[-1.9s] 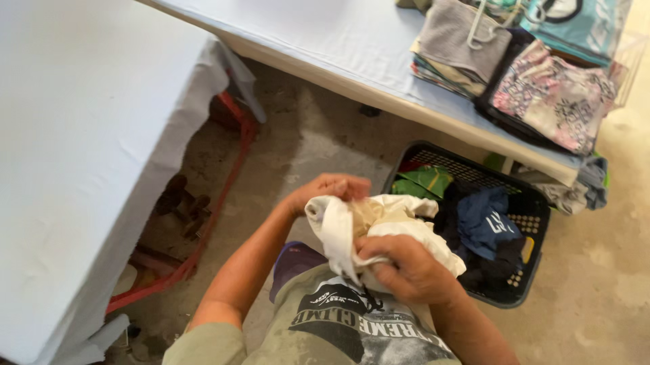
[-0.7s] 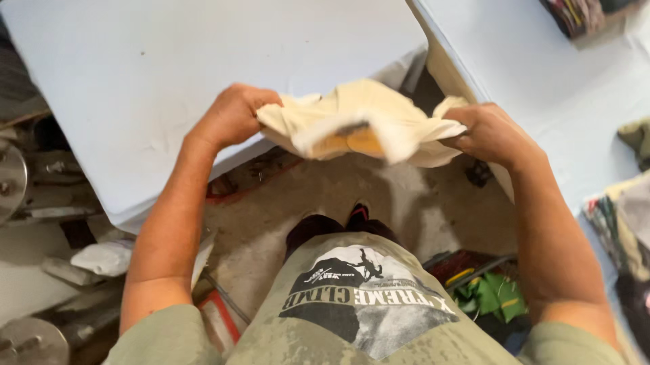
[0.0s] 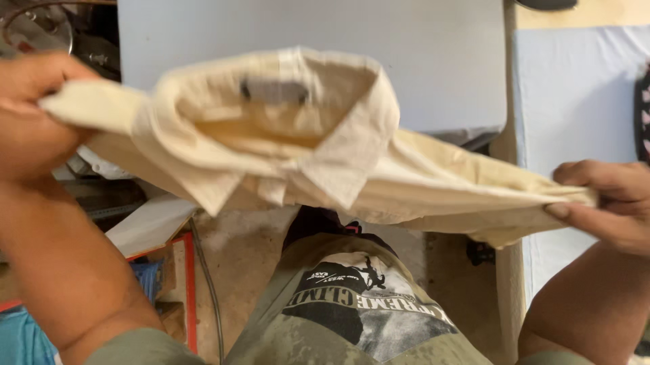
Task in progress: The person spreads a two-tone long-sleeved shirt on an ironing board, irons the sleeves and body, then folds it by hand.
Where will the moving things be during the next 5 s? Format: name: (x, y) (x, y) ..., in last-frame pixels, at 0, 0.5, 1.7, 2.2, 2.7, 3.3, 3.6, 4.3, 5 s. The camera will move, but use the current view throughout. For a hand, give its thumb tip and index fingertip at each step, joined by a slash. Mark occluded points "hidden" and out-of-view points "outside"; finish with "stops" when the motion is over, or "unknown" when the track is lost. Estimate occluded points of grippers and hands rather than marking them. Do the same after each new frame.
beige and white long-sleeved shirt: (295, 167) (298, 69) (300, 105) (278, 112) (276, 110) (262, 95) (249, 84) (265, 70) (262, 63)
left hand: (117, 94)/(100, 78) (225, 37)/outside (220, 167)/(205, 165) (239, 166)/(216, 149) (370, 178)/(367, 142) outside outside (365, 114)/(373, 94) (432, 117)/(443, 107)
right hand: (557, 199)/(554, 186) (418, 73)/(431, 50) (407, 148)/(408, 159) (499, 142)/(499, 144) (526, 138)/(524, 146) (476, 128)/(488, 128) (488, 122)/(494, 131) (500, 134)/(498, 143) (488, 133)/(481, 139)

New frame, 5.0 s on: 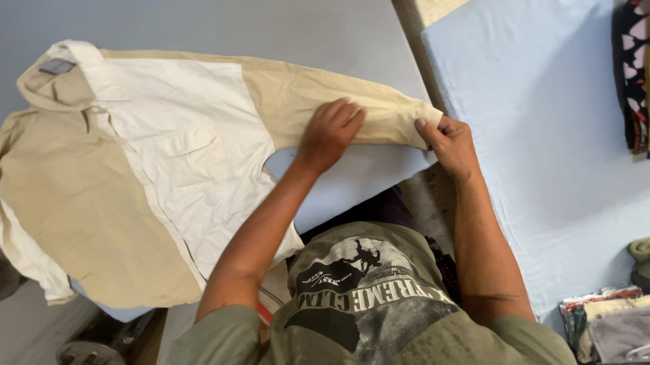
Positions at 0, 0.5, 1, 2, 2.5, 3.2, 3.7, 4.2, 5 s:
beige and white long-sleeved shirt: (142, 182) (142, 163) (142, 160) (152, 183) (148, 196) (148, 196) (139, 188) (134, 184) (161, 185)
black steam iron with wooden handle: outside outside outside outside outside (408, 58) (276, 102) (184, 76) (311, 111)
left hand: (353, 127)/(360, 112) (389, 144)/(408, 107) (390, 138)/(400, 99) (316, 91)/(304, 82) (372, 139)/(373, 107) (190, 104)/(162, 91) (111, 53)/(110, 63) (105, 62)/(115, 76) (260, 188)/(256, 192)
right hand: (421, 121)/(418, 125) (419, 136)/(424, 120) (419, 133)/(431, 133) (359, 146)/(368, 111) (437, 105)/(455, 64) (410, 77)/(407, 38) (253, 104)/(263, 83) (153, 75)/(156, 52) (288, 107)/(296, 87)

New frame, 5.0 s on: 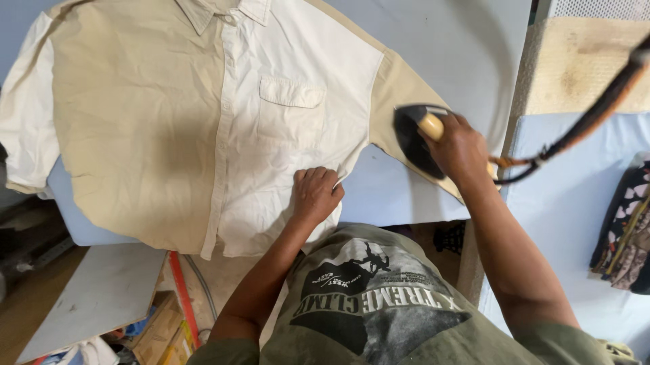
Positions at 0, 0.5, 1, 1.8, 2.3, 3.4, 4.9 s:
beige and white long-sleeved shirt: (223, 127) (223, 120) (220, 129) (221, 130) (217, 128) (222, 122) (249, 127)
black steam iron with wooden handle: (427, 140) (397, 113) (497, 170) (466, 161) (480, 164) (394, 82) (617, 115)
left hand: (337, 183)/(332, 185) (337, 183)/(329, 186) (336, 183)/(327, 185) (339, 180)/(330, 184) (337, 182)/(327, 186) (336, 181)/(327, 183) (355, 186)/(344, 188)
right hand: (421, 128)/(438, 116) (382, 89)/(393, 78) (489, 146)/(506, 153) (433, 150)/(443, 137) (462, 143)/(478, 137) (389, 57)/(408, 49) (588, 85)/(620, 92)

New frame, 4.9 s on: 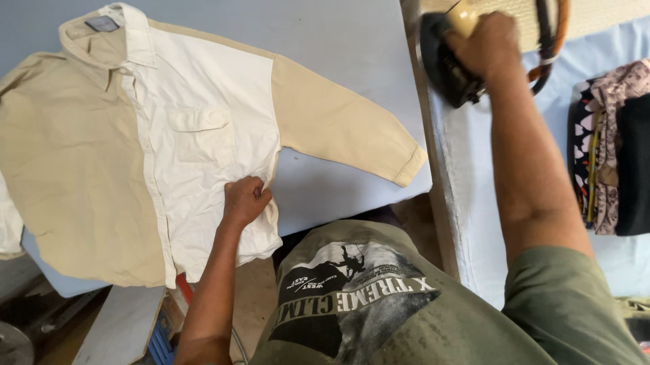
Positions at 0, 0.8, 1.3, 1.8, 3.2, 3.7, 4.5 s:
beige and white long-sleeved shirt: (147, 162) (160, 142) (132, 158) (127, 159) hidden (173, 50) (142, 112)
black steam iron with wooden handle: (454, 56) outside stops
left hand: (268, 191)/(258, 196) (252, 141)/(240, 134) (86, 124)/(112, 110) (70, 170)/(76, 142) unknown
right hand: (447, 38)/(481, 35) (358, 106)/(360, 105) (222, 263)/(217, 239) (204, 185)/(190, 162) unknown

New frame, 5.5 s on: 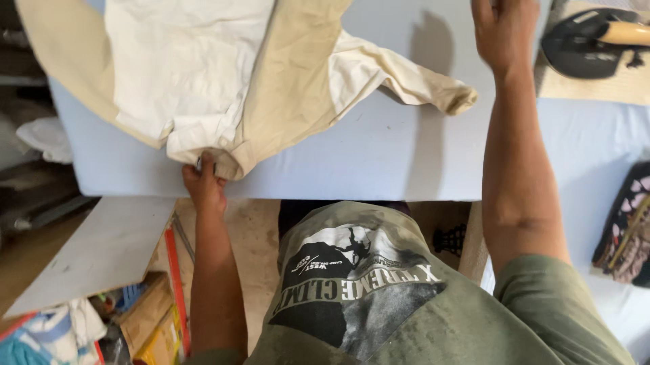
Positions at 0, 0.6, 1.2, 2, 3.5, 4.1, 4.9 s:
beige and white long-sleeved shirt: (249, 66) (233, 72) (245, 85) (261, 79) (271, 57) (263, 64) (258, 91)
left hand: (206, 153)/(200, 160) (205, 167)/(194, 166) (271, 148)/(272, 134) (393, 159)/(398, 145) (424, 151)/(436, 144) (431, 174)/(441, 154) (327, 181)/(331, 169)
right hand: (488, 0)/outside (491, 92)/(491, 100) (489, 143)/(491, 145) (487, 136)/(487, 147) (489, 153)/(499, 159) (443, 142)/(453, 122) (369, 149)/(380, 120)

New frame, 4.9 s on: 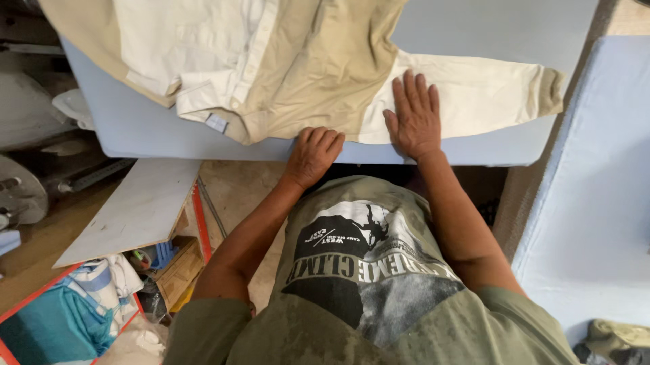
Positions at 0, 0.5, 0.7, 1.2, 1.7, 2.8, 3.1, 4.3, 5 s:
beige and white long-sleeved shirt: (259, 51) (274, 65) (283, 63) (296, 56) (296, 56) (296, 56) (296, 56) (324, 81) (328, 85)
black steam iron with wooden handle: outside outside outside outside outside outside outside (533, 125) (482, 117)
left hand: (338, 152)/(342, 139) (282, 137)/(267, 133) (269, 134)/(259, 133) (306, 136)/(299, 126) (409, 147)/(412, 113) (439, 145)/(447, 111) (471, 147)/(488, 116) (302, 158)/(280, 144) (294, 147)/(281, 152)
right hand: (385, 118)/(399, 84) (358, 128)/(397, 88) (350, 138)/(398, 89) (380, 138)/(402, 102) (487, 110)/(511, 77) (510, 102)/(524, 66) outside (547, 100)/(569, 98) (492, 97)/(500, 85)

